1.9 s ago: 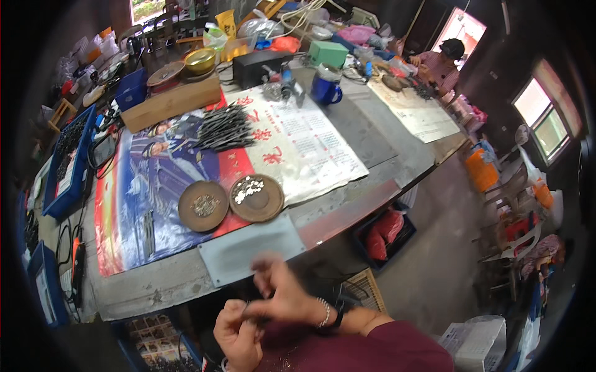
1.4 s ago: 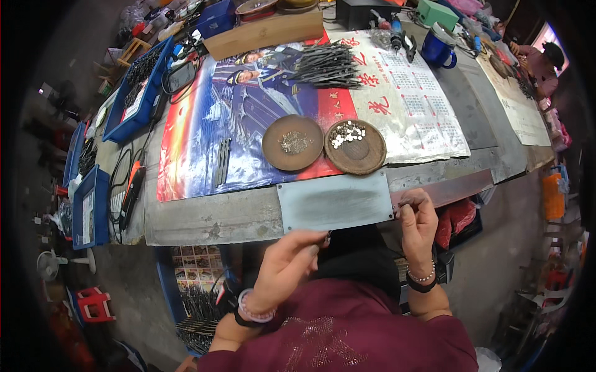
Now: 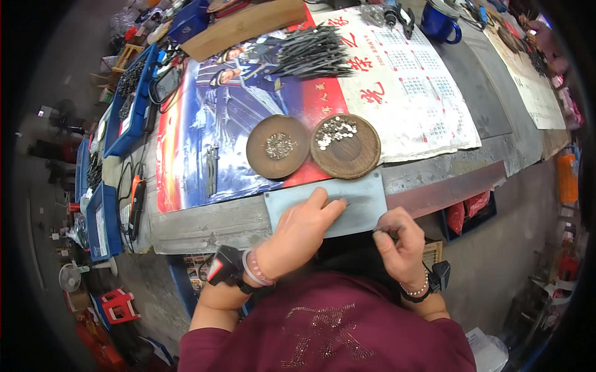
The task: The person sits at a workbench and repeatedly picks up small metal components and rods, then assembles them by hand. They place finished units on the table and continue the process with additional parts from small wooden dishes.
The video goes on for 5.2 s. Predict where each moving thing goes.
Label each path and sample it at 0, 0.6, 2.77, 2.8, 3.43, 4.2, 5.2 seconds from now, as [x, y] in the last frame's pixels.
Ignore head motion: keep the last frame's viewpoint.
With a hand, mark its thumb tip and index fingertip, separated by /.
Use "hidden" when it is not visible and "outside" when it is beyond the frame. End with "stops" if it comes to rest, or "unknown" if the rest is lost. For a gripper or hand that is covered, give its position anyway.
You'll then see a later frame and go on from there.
thin black rod (eyeglass temple): [346, 201] [342, 256] [325, 260] [326, 260] [197, 161] [210, 169] [209, 167]
left hand: [323, 221]/[340, 204] [338, 265]/[345, 242] [317, 270]/[320, 244] [317, 269]/[320, 243] [200, 165]/[197, 156] [210, 173]/[204, 161] [209, 168]/[203, 155]
right hand: [375, 233]/[382, 230] [338, 249]/[349, 244] [324, 253]/[331, 251] [325, 252]/[333, 252] [374, 199]/[367, 199] [367, 204]/[363, 204] [358, 209]/[357, 207]

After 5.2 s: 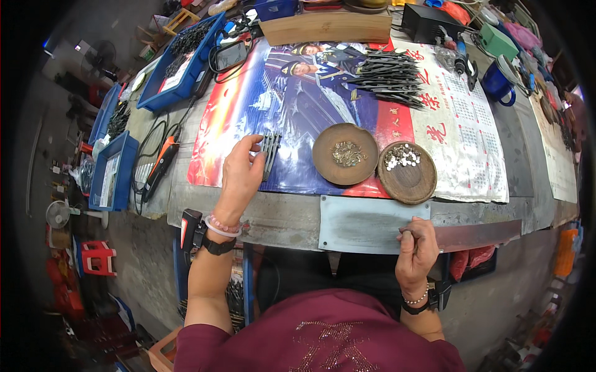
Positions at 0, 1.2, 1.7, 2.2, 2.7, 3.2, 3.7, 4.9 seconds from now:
thin black rod (eyeglass temple): hidden hidden [384, 232] [357, 267] [338, 279] [329, 273] [329, 270] [322, 270]
left hand: [261, 154]/[259, 138] [382, 100]/[383, 96] [364, 239]/[365, 230] [359, 278]/[362, 253] [334, 288]/[345, 271] [325, 282]/[334, 268] [326, 279]/[335, 266] [318, 278]/[326, 264]
right hand: [404, 232]/[404, 231] [387, 239]/[392, 235] [392, 247]/[400, 235] [360, 273]/[361, 265] [375, 164]/[378, 156] [373, 139]/[376, 143] [368, 131]/[373, 135] [351, 136]/[355, 137]

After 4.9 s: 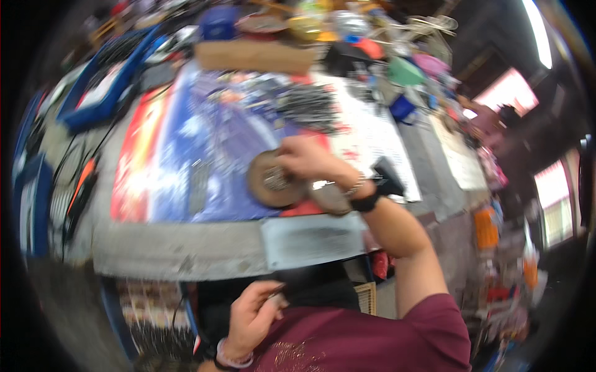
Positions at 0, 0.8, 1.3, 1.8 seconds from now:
thin black rod (eyeglass temple): [277, 291] [294, 295] [283, 291] [283, 288]
left hand: [277, 299]/[279, 284] [291, 304]/[294, 289] [283, 301]/[286, 286] [282, 299]/[285, 283]
right hand: [279, 161]/[280, 162] [295, 172]/[294, 176] [284, 154]/[286, 156] [277, 153]/[279, 157]

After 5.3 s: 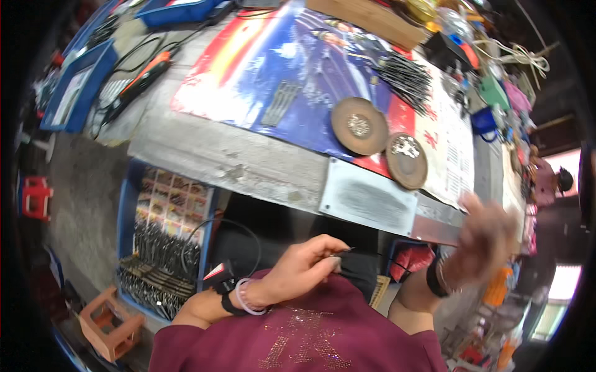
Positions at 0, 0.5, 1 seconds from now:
thin black rod (eyeglass temple): [341, 252] [329, 244] [329, 241]
left hand: [335, 261]/[346, 250] [323, 254]/[334, 241] [323, 251]/[333, 240]
right hand: [491, 232]/[479, 236] [365, 131]/[370, 123] [368, 121]/[371, 120]

